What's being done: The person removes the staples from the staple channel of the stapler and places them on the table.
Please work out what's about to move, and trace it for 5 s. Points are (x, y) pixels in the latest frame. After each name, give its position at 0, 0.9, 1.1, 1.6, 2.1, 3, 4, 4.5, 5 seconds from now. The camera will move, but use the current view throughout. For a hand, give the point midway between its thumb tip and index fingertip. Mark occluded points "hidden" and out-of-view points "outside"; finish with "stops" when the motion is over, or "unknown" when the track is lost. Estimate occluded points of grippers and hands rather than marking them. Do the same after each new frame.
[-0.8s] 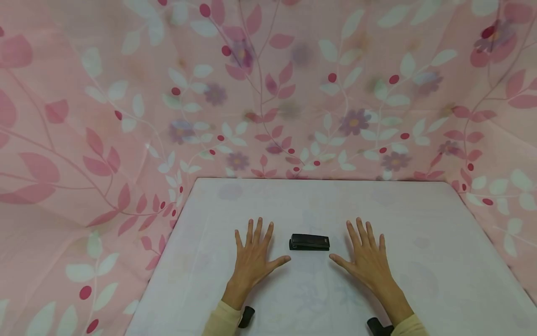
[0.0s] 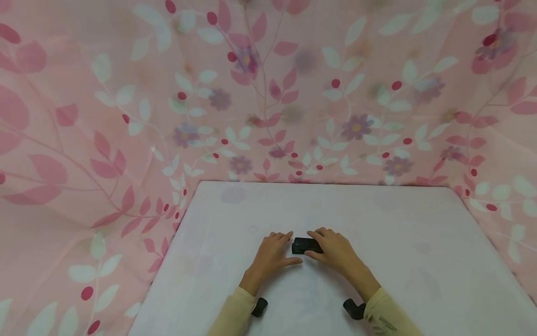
black stapler: (309, 245) (301, 244) (302, 244) (303, 243) (322, 245) (330, 248) stops
right hand: (306, 245) (297, 246) (297, 246) (298, 245) (327, 236) (364, 250) (344, 234) (305, 251) (303, 253)

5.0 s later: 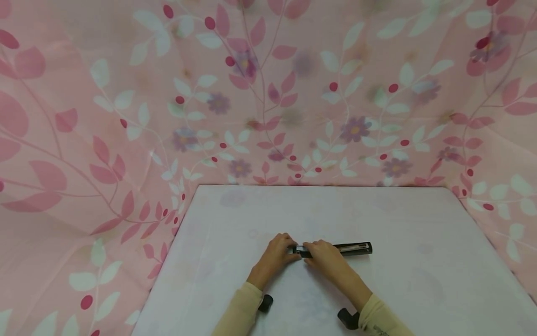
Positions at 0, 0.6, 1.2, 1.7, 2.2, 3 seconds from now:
silver strip of staples: (301, 248) (301, 248) (300, 248) hidden hidden (312, 258)
right hand: (304, 256) (304, 251) (303, 246) (305, 249) (305, 249) (315, 261)

